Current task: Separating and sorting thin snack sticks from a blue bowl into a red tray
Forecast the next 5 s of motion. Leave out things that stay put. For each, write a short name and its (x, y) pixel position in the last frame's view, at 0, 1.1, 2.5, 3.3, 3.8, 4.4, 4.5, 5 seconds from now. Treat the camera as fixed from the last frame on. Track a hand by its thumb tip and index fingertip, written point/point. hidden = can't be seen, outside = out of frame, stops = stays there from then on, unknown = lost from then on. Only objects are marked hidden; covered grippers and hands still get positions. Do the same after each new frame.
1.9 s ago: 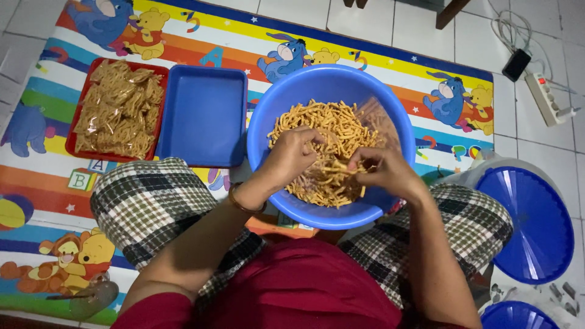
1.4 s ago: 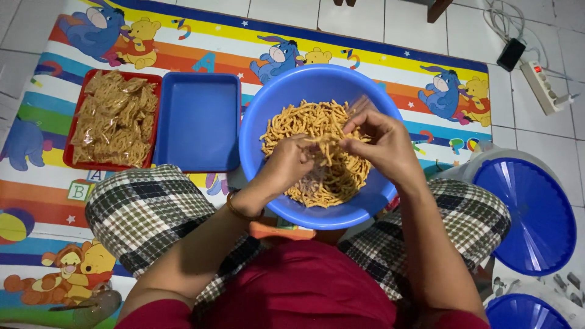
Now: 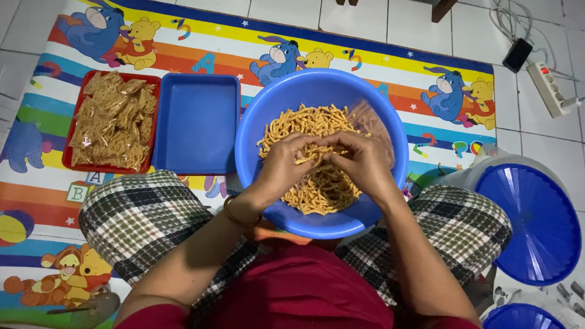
small clear plastic bag: (313, 163) (320, 155) (313, 165) (317, 156) (308, 152) (315, 150) (315, 154) (310, 156)
small bunch of snack sticks: (316, 154) (349, 137) (330, 160) hidden hidden hidden hidden hidden
left hand: (309, 160)/(316, 139) (311, 156)/(322, 130) (322, 169)/(333, 144) (315, 162)/(326, 130) (291, 142)/(312, 142) (309, 156)/(314, 141) (308, 154)/(315, 142) (314, 162)/(318, 141)
right hand: (328, 156)/(325, 143) (361, 134)/(361, 126) (341, 155)/(338, 149) (335, 163)/(329, 158) (330, 151)/(327, 148) (335, 144)/(347, 133) (332, 148)/(340, 139) (327, 154)/(339, 146)

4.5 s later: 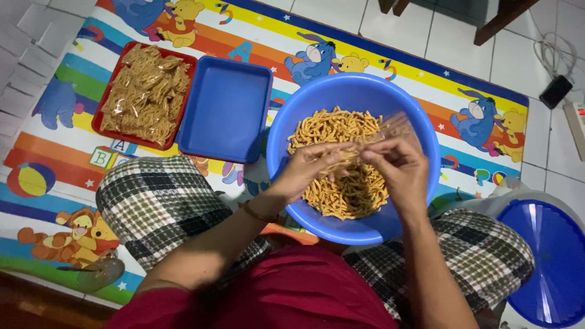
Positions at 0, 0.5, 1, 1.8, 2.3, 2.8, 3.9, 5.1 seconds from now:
small clear plastic bag: (344, 157) (339, 159) (343, 154) (344, 137) (344, 134) (345, 137) (345, 150) (337, 158)
small bunch of snack sticks: hidden hidden hidden hidden (338, 184) (332, 185) (416, 137) (365, 151)
left hand: (336, 157)/(344, 145) (342, 166)/(348, 144) (323, 145)/(338, 136) (316, 135)/(326, 121) (320, 143)/(325, 126) (319, 140)/(323, 130) (333, 171)/(332, 137) (333, 175)/(337, 145)
right hand: (364, 154)/(373, 146) (356, 159)/(370, 153) (370, 151)/(384, 146) (356, 184)/(353, 173) (333, 198)/(339, 176) (329, 196)/(331, 179) (415, 148)/(420, 136) (362, 157)/(367, 145)

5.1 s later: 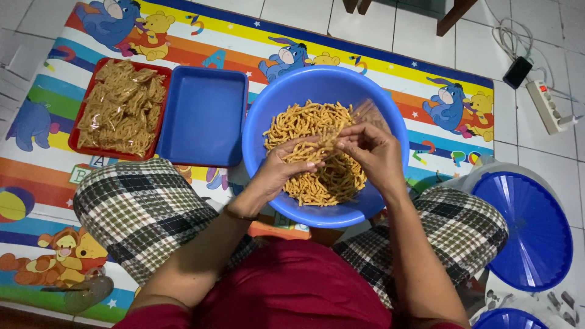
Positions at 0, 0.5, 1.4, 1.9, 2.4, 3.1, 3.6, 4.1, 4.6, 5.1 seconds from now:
small bunch of snack sticks: (340, 140) (344, 138) (344, 138) (324, 147) (332, 146) (313, 146) hidden hidden hidden hidden
small bunch of snack sticks: hidden hidden hidden hidden hidden hidden (335, 151) (360, 140) (363, 134) (347, 136)
left hand: (313, 166)/(315, 137) (310, 166)/(311, 142) (313, 163)/(315, 139) (312, 164)/(313, 138) (314, 163)/(316, 138) (308, 160)/(310, 140) (292, 134)/(305, 125) (313, 164)/(308, 135) (314, 169)/(313, 140) (316, 170)/(317, 143)
right hand: (338, 145)/(342, 134) (341, 144)/(347, 135) (351, 140)/(355, 130) (328, 147)/(332, 139) (339, 155)/(339, 144) (321, 151)/(325, 145) (332, 153)/(334, 143) (362, 146)/(362, 139) (363, 132)/(363, 129) (351, 141)/(352, 132)

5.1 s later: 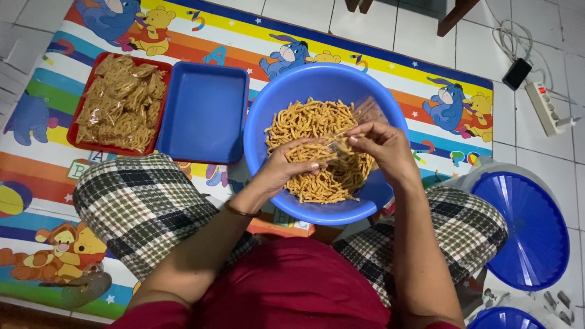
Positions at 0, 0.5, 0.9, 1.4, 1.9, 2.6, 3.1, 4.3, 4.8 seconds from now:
small bunch of snack sticks: (347, 134) (342, 134) (337, 136) (329, 142) (324, 142) (341, 135) (322, 147) (328, 145) (318, 146)
right hand: (351, 139)/(352, 130) (347, 134)/(351, 127) (339, 138)/(351, 129) (334, 140)/(335, 133) (327, 142)/(338, 138) (351, 138)/(353, 128) (333, 148)/(332, 140) (340, 147)/(343, 139) (327, 150)/(332, 142)

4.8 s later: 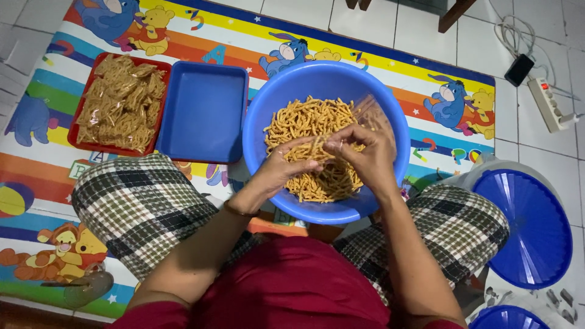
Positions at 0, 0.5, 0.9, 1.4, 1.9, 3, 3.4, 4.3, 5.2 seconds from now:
small clear plastic bag: (309, 151) (309, 148) (312, 128) (310, 124) (323, 133) (313, 144) (313, 142) (315, 134) (319, 130)
thin snack stick: hidden hidden hidden hidden (364, 122) (333, 131) (328, 131) hidden hidden
left hand: (315, 167)/(315, 139) (277, 125)/(318, 135) (287, 132)/(293, 120) (281, 124)/(293, 112) (304, 145)/(305, 125) (305, 150)/(307, 129) (307, 151)/(308, 130) (302, 144)/(302, 124) (302, 148)/(300, 125)
right hand: (326, 148)/(332, 141) (337, 143)/(331, 138) (354, 145)/(349, 137) (313, 180)/(307, 178) (367, 128)/(369, 122) (337, 133)/(345, 122) (340, 133)/(345, 124) (351, 128)/(365, 100) (358, 138)/(355, 130)

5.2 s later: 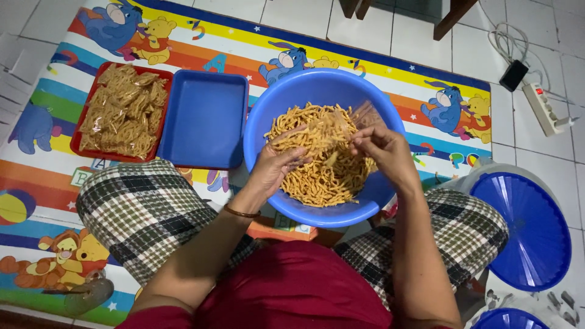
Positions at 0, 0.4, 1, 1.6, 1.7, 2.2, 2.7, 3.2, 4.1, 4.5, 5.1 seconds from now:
small clear plastic bag: (318, 134) (311, 129) (313, 134) (316, 135) (316, 136) (310, 145) (306, 147) (309, 142) (308, 144) (309, 148) (312, 133)
thin snack stick: hidden hidden hidden (354, 128) (358, 121) (330, 131) (320, 137) hidden hidden hidden hidden
left hand: (302, 152)/(300, 130) (297, 144)/(296, 124) (277, 131)/(298, 124) (302, 151)/(301, 127) (303, 154)/(300, 126) (309, 157)/(308, 129) (311, 159)/(309, 132) (304, 147)/(306, 131) (302, 141)/(293, 120) (313, 167)/(305, 138) (288, 135)/(295, 121)
right hand: (357, 142)/(353, 134) (355, 147)/(353, 141) (346, 150)/(349, 138) (358, 134)/(362, 128) (371, 127)/(373, 122) (336, 141)/(343, 124) (330, 138)/(334, 121) (334, 143)/(341, 111) (328, 142)/(337, 110) (306, 139)/(311, 116) (330, 148)/(338, 141)

